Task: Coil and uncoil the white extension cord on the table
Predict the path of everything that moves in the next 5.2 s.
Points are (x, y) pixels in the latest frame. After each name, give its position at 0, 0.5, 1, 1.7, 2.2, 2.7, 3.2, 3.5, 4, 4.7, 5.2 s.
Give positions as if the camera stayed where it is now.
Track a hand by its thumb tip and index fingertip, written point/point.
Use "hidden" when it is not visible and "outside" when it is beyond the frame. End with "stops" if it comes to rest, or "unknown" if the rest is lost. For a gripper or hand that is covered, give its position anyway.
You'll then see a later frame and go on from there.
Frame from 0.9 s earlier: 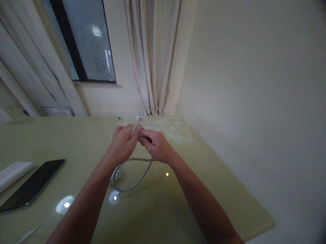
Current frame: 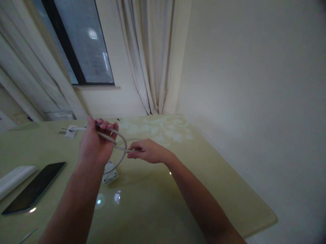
white extension cord with socket block: (116, 146) (115, 143) (119, 139) (143, 139) (138, 147) (135, 155) (120, 138) (136, 160) (120, 146) (117, 131) (111, 142)
left hand: (91, 112)/(98, 123) (53, 112)/(55, 120) (55, 112)/(52, 120) (118, 126)/(118, 141) (138, 133)/(146, 148) (138, 130)/(140, 142) (107, 119)/(113, 130) (115, 120)/(119, 131) (70, 114)/(79, 110) (51, 109)/(52, 119) (66, 111)/(66, 121)
right hand: (126, 155)/(129, 155) (151, 154)/(147, 155) (166, 126)/(166, 129) (171, 116)/(168, 112) (165, 119)/(159, 106) (161, 120)/(154, 109) (166, 113)/(160, 122) (167, 119)/(163, 127) (137, 173)/(146, 167) (146, 155)/(142, 153) (107, 171)/(111, 137)

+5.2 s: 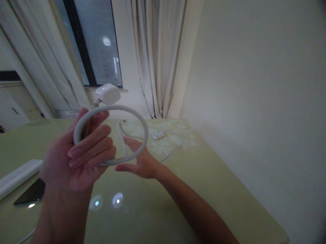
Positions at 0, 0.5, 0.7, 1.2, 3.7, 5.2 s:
white extension cord with socket block: (124, 142) (127, 142) (137, 147) (141, 145) (146, 143) (142, 141)
left hand: (88, 112)/(90, 121) (98, 117)/(103, 118) (101, 117)/(115, 117) (137, 121)/(140, 127) (125, 122)/(126, 131) (122, 117)/(139, 138)
right hand: (115, 171)/(120, 138) (120, 154)/(127, 139) (115, 164)/(117, 166) (140, 146)/(142, 151) (157, 138)/(155, 137) (151, 134)/(147, 130)

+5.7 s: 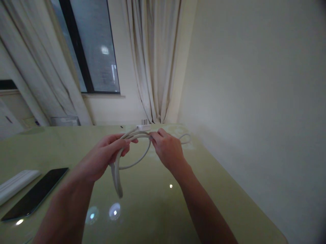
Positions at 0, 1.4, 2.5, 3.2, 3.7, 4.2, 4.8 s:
white extension cord with socket block: (140, 146) (136, 154) (143, 155) (136, 167) (144, 150) (138, 149) (129, 167)
left hand: (132, 140)/(132, 144) (125, 131)/(120, 141) (134, 138)/(132, 148) (114, 132)/(112, 141) (125, 135)/(121, 143) (129, 128)/(136, 135) (113, 132)/(116, 129)

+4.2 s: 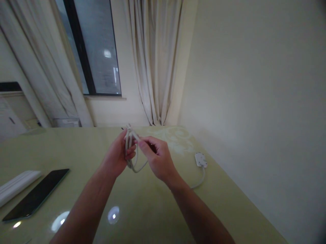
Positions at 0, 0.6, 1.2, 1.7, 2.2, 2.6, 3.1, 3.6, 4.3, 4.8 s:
white extension cord with socket block: (139, 150) (130, 169) (125, 164) (123, 168) (150, 166) (159, 166) (142, 143) (133, 151) (144, 148) (135, 149)
left hand: (130, 130)/(136, 137) (114, 133)/(117, 131) (89, 136)/(92, 131) unknown
right hand: (139, 141)/(133, 146) (108, 192)/(110, 189) (138, 166)/(143, 159) (156, 166)/(157, 159) (159, 143)/(161, 139) (163, 136)/(165, 125) (158, 135)/(162, 139) (173, 126)/(174, 136) (167, 127)/(167, 132) (142, 147)/(138, 141)

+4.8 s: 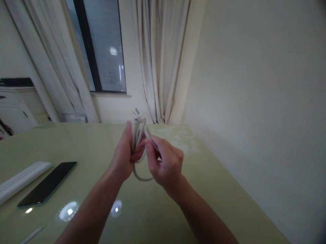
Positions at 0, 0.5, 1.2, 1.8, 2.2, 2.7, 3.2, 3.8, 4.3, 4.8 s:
white extension cord with socket block: (141, 146) (131, 149) (117, 145) (133, 141) (137, 140) (137, 140) (146, 138) (152, 142) (149, 143) (147, 144)
left hand: (134, 119)/(143, 140) (121, 122)/(120, 127) (91, 115)/(89, 119) (126, 129)/(114, 141) (137, 132)/(118, 146) (139, 132)/(121, 145) (150, 138)/(134, 151) (152, 148)/(134, 158) (144, 133)/(135, 151) (138, 125)/(143, 139)
right hand: (148, 144)/(144, 138) (119, 171)/(117, 153) (132, 159)/(133, 159) (153, 145)/(150, 142) (152, 140)/(154, 139) (160, 130)/(154, 127) (157, 133)/(160, 125) (154, 134)/(157, 128) (155, 132)/(157, 134) (154, 133)/(159, 137)

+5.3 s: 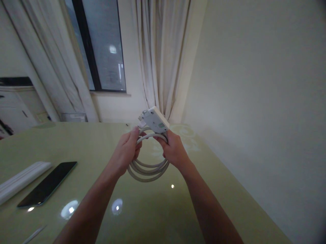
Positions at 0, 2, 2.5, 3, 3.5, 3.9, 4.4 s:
white extension cord with socket block: (149, 149) (155, 153) (184, 148) (187, 149) (191, 150) (193, 150) (194, 152)
left hand: (140, 125)/(145, 139) (149, 131)/(150, 144) (154, 152)/(155, 158) (151, 153)/(155, 160) (151, 153)/(154, 159) (151, 152)/(153, 159) (154, 156)/(149, 164)
right hand: (154, 135)/(154, 136) (153, 138)/(159, 134) (182, 137)/(187, 139) unknown

